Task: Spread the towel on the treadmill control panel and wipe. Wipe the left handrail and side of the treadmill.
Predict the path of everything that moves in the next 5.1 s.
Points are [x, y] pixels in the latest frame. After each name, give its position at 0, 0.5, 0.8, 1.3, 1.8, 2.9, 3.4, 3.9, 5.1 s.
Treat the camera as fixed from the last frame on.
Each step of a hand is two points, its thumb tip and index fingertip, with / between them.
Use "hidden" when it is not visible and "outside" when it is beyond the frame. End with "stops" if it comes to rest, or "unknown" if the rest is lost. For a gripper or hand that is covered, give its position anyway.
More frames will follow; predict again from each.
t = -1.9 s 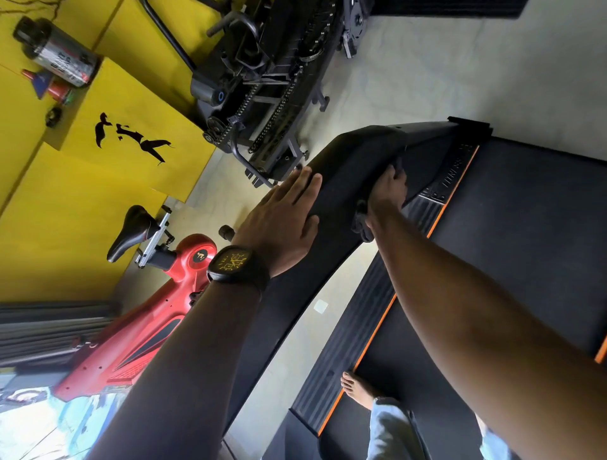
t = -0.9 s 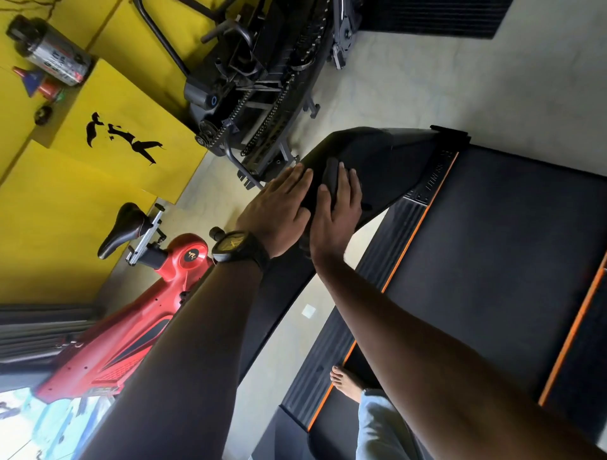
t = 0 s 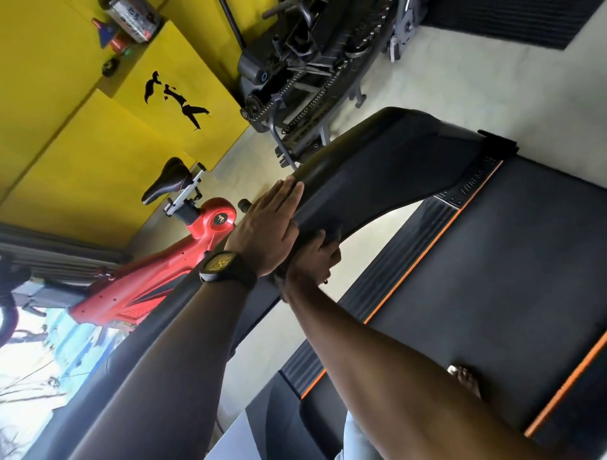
dark folded towel: [303, 256] [240, 316] [127, 360] outside [136, 269] outside outside outside outside
left hand: [295, 218]/[297, 181] [214, 317]/[201, 287] [116, 402]/[120, 366] outside [69, 287]/[88, 275] outside outside outside outside
right hand: [325, 233]/[336, 227] [230, 299]/[253, 275] [122, 345]/[153, 307] outside [49, 219]/[110, 223] outside outside outside outside

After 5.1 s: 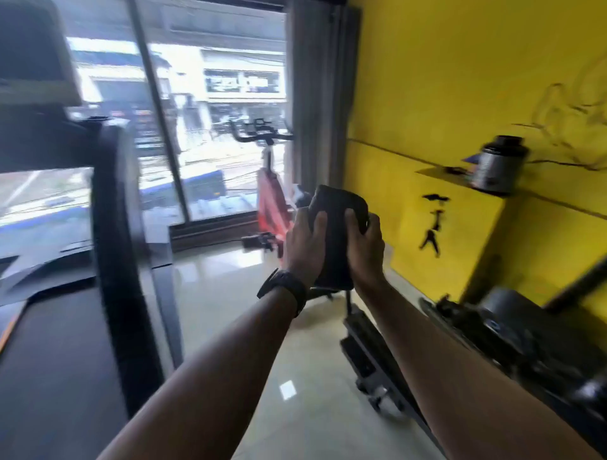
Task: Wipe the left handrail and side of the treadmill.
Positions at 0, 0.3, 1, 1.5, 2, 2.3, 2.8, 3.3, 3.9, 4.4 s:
dark folded towel: [336, 235] [257, 226] [144, 231] [131, 222] [135, 226] [135, 231] [136, 232] [134, 228] [133, 219] [136, 236]
left hand: [321, 213]/[319, 222] [240, 208]/[238, 214] [131, 218]/[115, 222] [123, 221]/[109, 208] [123, 225]/[106, 208] stops
right hand: [351, 209]/[360, 211] [263, 200]/[264, 207] [149, 210]/[151, 216] [131, 220]/[125, 212] [125, 228]/[131, 215] [132, 221]/[137, 219] [131, 228]/[132, 219] [133, 220]/[134, 212] [129, 216]/[129, 202] [136, 217]/[139, 212]

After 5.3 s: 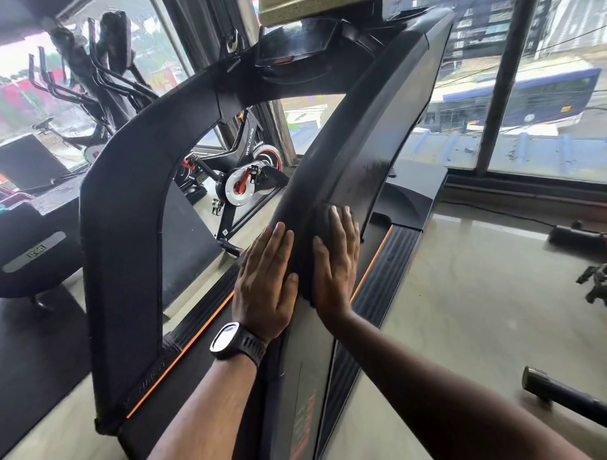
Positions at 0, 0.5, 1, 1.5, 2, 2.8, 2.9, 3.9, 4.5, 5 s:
dark folded towel: [323, 243] [329, 237] [325, 233] [346, 206] [341, 221] [336, 232] [340, 215] [334, 231] [331, 246] [335, 235]
left hand: [289, 272]/[286, 231] [289, 270]/[287, 229] [308, 222]/[306, 187] [319, 205]/[315, 166] [315, 207]/[315, 165] [315, 205]/[313, 166] [315, 206]/[314, 166] [311, 205]/[315, 166] stops
right hand: [318, 240]/[330, 209] [328, 231]/[342, 206] [319, 226]/[341, 196] [348, 196]/[361, 175] [341, 211]/[355, 192] [332, 227]/[347, 204] [339, 206]/[352, 183] [330, 225]/[343, 199] [323, 244]/[347, 227] [331, 230]/[348, 206]

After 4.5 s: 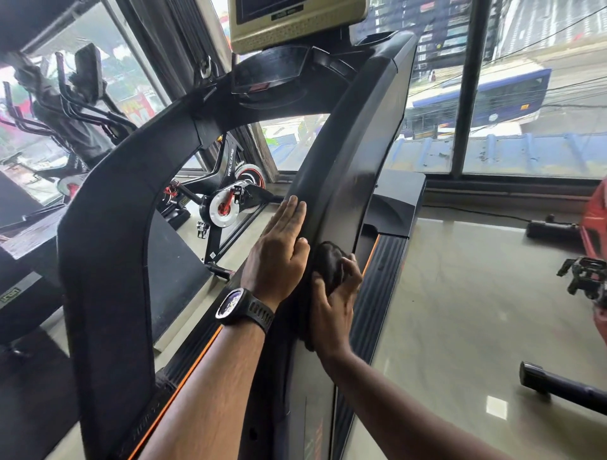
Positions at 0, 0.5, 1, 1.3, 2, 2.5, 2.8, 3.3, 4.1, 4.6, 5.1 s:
dark folded towel: [325, 275] [328, 264] [323, 272] [325, 275] [325, 269] [333, 250] [341, 240] [332, 288] [319, 281] [323, 265] [334, 228]
right hand: [317, 275]/[338, 255] [324, 260]/[338, 233] [318, 269]/[336, 243] [326, 264]/[341, 243] [327, 262]/[343, 242] [335, 245]/[349, 222] [340, 237]/[352, 216] [340, 268]/[352, 254] [314, 279]/[328, 251] [322, 256]/[337, 233] [334, 220]/[346, 197]

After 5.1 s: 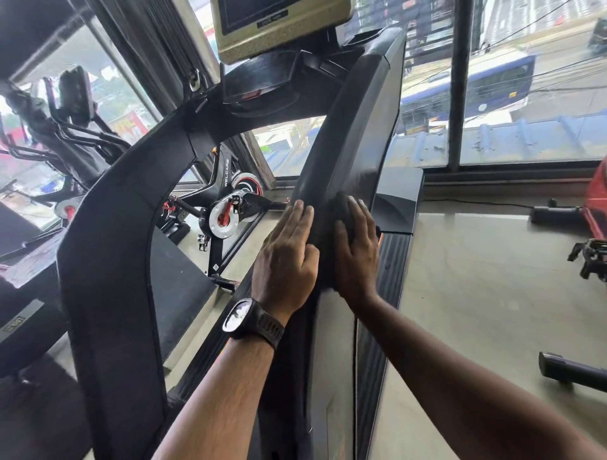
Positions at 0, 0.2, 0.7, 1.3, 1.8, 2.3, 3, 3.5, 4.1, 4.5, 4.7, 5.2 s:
dark folded towel: [341, 231] [343, 226] [354, 209] [352, 192] [348, 184] [346, 175] [359, 195] [364, 199] [359, 174] [359, 157] [362, 170] [361, 152]
left hand: [308, 243]/[306, 204] [315, 240]/[308, 200] [332, 208]/[319, 173] [337, 211]/[322, 169] [331, 214]/[319, 169] [334, 215]/[320, 170] [332, 208]/[323, 164] [343, 187]/[328, 145] [343, 186]/[329, 143] [345, 187]/[330, 142] [345, 185]/[330, 141] [350, 170]/[332, 129]
right hand: [341, 223]/[351, 199] [337, 218]/[347, 193] [356, 196]/[364, 178] [347, 188]/[354, 162] [345, 171]/[345, 152] [336, 169]/[334, 148] [350, 196]/[366, 177] [362, 193]/[372, 175] [355, 173]/[364, 149] [353, 153]/[361, 130] [362, 160]/[372, 144] [355, 150]/[358, 126]

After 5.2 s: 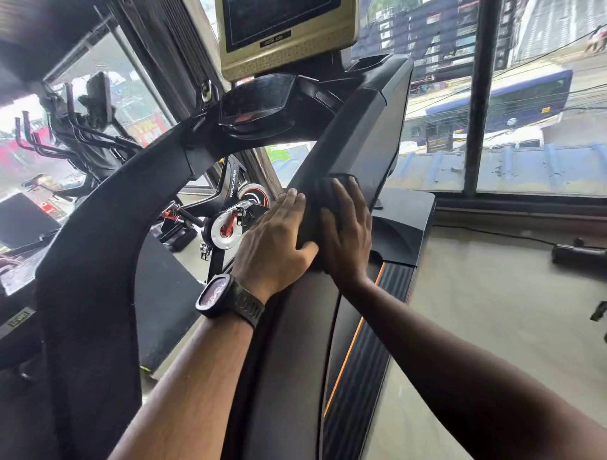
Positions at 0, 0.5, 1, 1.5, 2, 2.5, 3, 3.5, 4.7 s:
dark folded towel: [335, 211] [347, 210] [340, 205] [348, 195] [350, 230] [328, 226] [342, 203] [343, 202] [357, 162]
left hand: [313, 238]/[300, 186] [322, 224]/[308, 174] [324, 226]/[308, 172] [322, 225]/[309, 174] [323, 225]/[308, 173] [323, 221]/[310, 174] [325, 220]/[312, 171] [336, 202]/[321, 156] [347, 186]/[328, 142]
right hand: [326, 209]/[334, 180] [345, 201]/[358, 181] [332, 201]/[342, 173] [344, 190]/[354, 166] [348, 216]/[361, 200] [326, 222]/[333, 191] [344, 193]/[353, 168] [340, 195]/[351, 171] [352, 157]/[362, 131]

